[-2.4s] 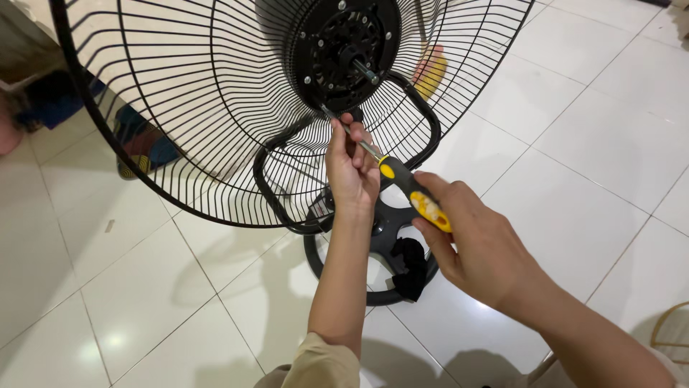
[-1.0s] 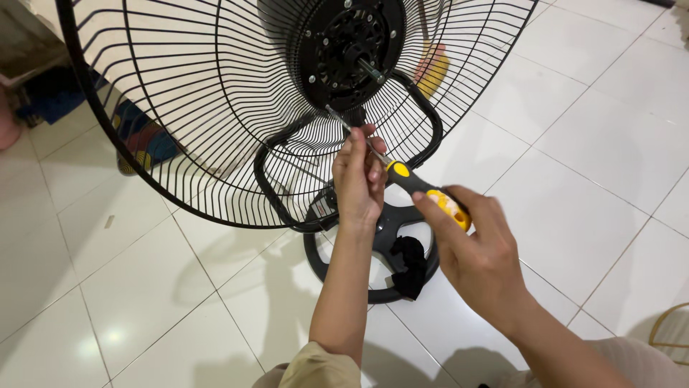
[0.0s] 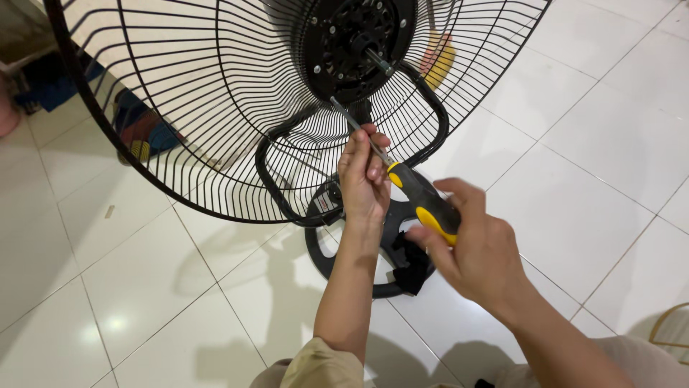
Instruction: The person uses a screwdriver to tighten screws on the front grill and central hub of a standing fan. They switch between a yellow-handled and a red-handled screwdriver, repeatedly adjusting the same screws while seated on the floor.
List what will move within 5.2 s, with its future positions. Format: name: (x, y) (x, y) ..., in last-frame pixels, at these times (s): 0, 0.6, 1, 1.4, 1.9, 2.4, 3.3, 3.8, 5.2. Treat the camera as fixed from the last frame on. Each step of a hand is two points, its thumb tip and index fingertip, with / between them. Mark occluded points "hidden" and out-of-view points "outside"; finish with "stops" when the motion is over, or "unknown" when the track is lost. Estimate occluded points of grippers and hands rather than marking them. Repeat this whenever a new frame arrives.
yellow and black screwdriver: (399, 175) (401, 176) (394, 176) (400, 174) (408, 173) (405, 173) (410, 161) (413, 167) (396, 176)
left hand: (357, 133)/(369, 128) (356, 136)/(366, 130) (352, 133)/(360, 132) (358, 131)/(369, 124) (188, 230)/(122, 242) (248, 206)/(228, 160) (249, 209)/(229, 155) (256, 209)/(235, 157) (237, 210)/(224, 146)
right hand: (413, 225)/(443, 184) (454, 185)/(432, 188) (403, 219)/(406, 174) (434, 194)/(415, 174) (423, 209)/(430, 179) (445, 210)/(397, 176) (432, 183)/(433, 158) (438, 164)/(417, 164) (421, 182)/(403, 179)

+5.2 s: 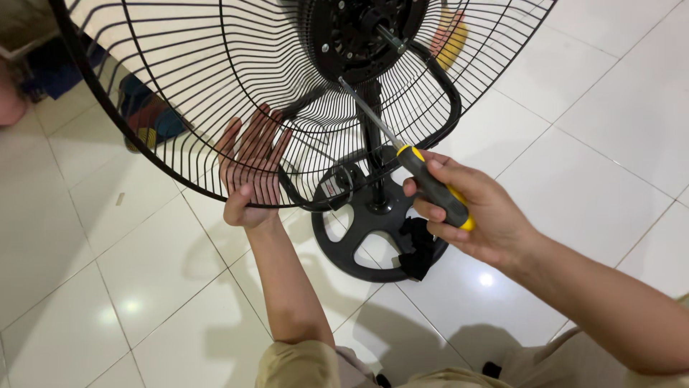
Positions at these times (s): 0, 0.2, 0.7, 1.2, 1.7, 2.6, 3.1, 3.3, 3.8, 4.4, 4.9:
yellow and black screwdriver: (410, 157) (414, 149) (429, 139) (431, 144) (436, 139) (431, 137) (433, 136) (439, 121) (416, 149) (417, 150) (410, 154)
left hand: (246, 191)/(233, 125) (231, 205)/(221, 119) (231, 213)/(240, 103) (240, 211)/(241, 103) (245, 215)/(245, 107) (255, 216)/(251, 111) (244, 219)/(248, 112) (214, 227)/(221, 120) (295, 224)/(294, 210) (367, 108)/(384, 111) (360, 108)/(381, 103)
right hand: (436, 163)/(417, 161) (447, 164)/(420, 146) (451, 158)/(427, 133) (442, 159)/(418, 141) (456, 163)/(451, 133) (435, 151)/(454, 144) (448, 143)/(452, 138) (457, 133)/(460, 146) (434, 168)/(431, 163) (481, 173)/(461, 147) (438, 223)/(444, 173)

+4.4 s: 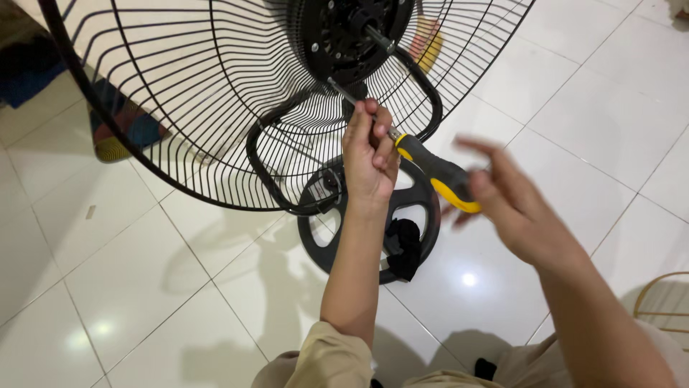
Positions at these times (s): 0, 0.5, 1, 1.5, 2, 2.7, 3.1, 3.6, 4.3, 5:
yellow and black screwdriver: (407, 148) (403, 152) (401, 162) (406, 152) (400, 151) (401, 152) (401, 154) (409, 147) (409, 152) (435, 159)
left hand: (357, 108)/(373, 111) (350, 108)/(370, 104) (352, 110)/(368, 110) (364, 115)/(379, 115) (375, 123)/(391, 126) (375, 133)/(387, 130) (380, 137)/(388, 138) (382, 131)/(392, 132) (380, 134)/(388, 126) (420, 143)/(439, 141)
right hand: (471, 166)/(450, 143) (431, 218)/(435, 169) (431, 225)/(446, 184) (438, 213)/(441, 181) (436, 211)/(439, 176) (438, 210)/(452, 173) (436, 213)/(443, 176) (452, 206)/(450, 177) (446, 197)/(439, 176) (442, 243)/(433, 210)

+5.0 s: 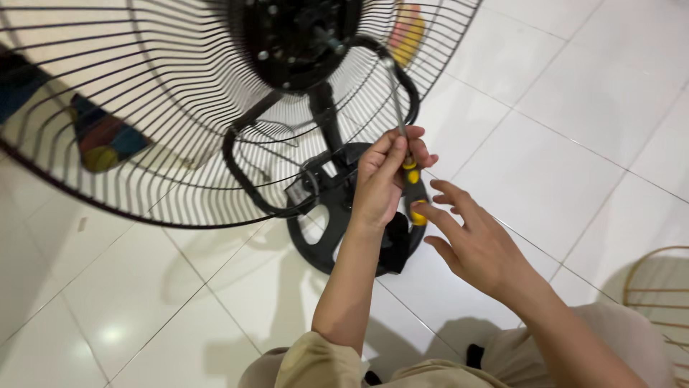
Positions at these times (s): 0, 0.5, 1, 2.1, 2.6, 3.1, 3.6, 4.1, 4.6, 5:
yellow and black screwdriver: (409, 160) (485, 175) (515, 186) (457, 209) (417, 284) (405, 293) (398, 300) stops
red-handled screwdriver: hidden hidden outside outside (584, 166) (484, 181) (343, 166) (313, 152) (308, 150) (300, 153)
black standing fan: (314, 93) (314, 93) (314, 93) (314, 93) (314, 93) (314, 93) (314, 93) (314, 93) (271, 103) (272, 106)
left hand: (399, 139)/(419, 135) (489, 154)/(493, 178) (524, 161)/(525, 189) (465, 187)/(472, 202) (421, 261)/(424, 266) (413, 276)/(405, 281) (405, 231)/(403, 230) outside/(46, 282) (153, 245)/(123, 169) (161, 241)/(129, 165)
right hand: (427, 241)/(416, 208) (521, 245)/(524, 204) outside outside (602, 175)/(591, 159) (497, 177)/(478, 166) (355, 181)/(341, 150) (325, 164)/(310, 142) (322, 165)/(304, 142) (311, 164)/(292, 143)

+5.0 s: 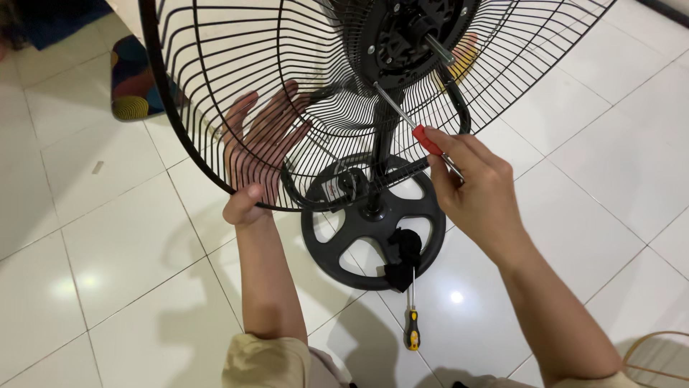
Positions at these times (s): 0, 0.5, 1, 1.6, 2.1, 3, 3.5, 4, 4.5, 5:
red-handled screwdriver: (426, 139) (423, 133) (415, 129) (424, 122) (424, 125) (426, 125) (419, 118) (427, 125) (430, 114) (426, 132)
right hand: (431, 152)/(425, 127) (427, 140)/(438, 108) (426, 144)/(430, 119) (423, 138)/(425, 117) (426, 138)/(423, 124) (426, 136)/(420, 118) (441, 146)/(420, 111) (423, 131)/(426, 118) (445, 123)/(451, 116) (436, 148)/(444, 142)

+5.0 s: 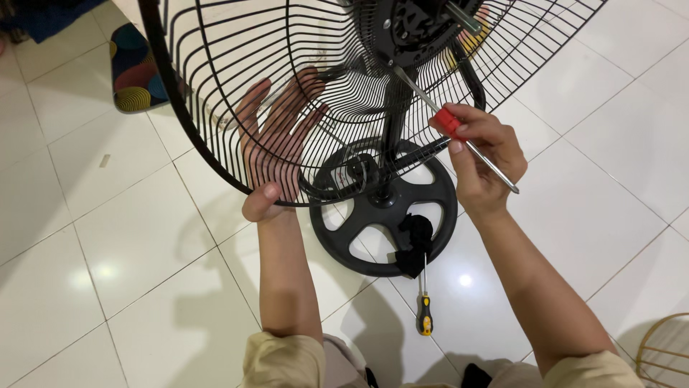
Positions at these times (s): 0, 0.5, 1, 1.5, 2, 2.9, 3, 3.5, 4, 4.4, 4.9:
yellow and black screwdriver: (424, 297) (424, 297) (424, 297) (424, 297) (424, 297) (433, 278) (435, 266) (450, 243) (478, 223) (481, 209) (490, 184)
red-handled screwdriver: (449, 123) (456, 120) (475, 226) (447, 260) (443, 258) (449, 270) stops
black standing fan: (403, 71) (402, 73) (395, 98) (399, 85) stops
left hand: (279, 186)/(252, 96) (280, 189)/(259, 94) (253, 181)/(231, 80) (298, 163)/(245, 109) (465, 197)/(488, 181) (460, 202)/(475, 192) (451, 196)/(464, 185) (381, 205)/(384, 192) (265, 175)/(129, 172) (362, 203)/(301, 192) (378, 190)/(358, 163)
right hand: (456, 138)/(465, 130) (464, 134)/(473, 126) (488, 213)/(477, 218) (436, 263)/(447, 252) (435, 262)/(443, 249) (435, 260)/(438, 256) (439, 243)/(447, 239) (458, 221)/(439, 218) (492, 212)/(466, 195) (505, 244)/(473, 189) (512, 214)/(501, 177)

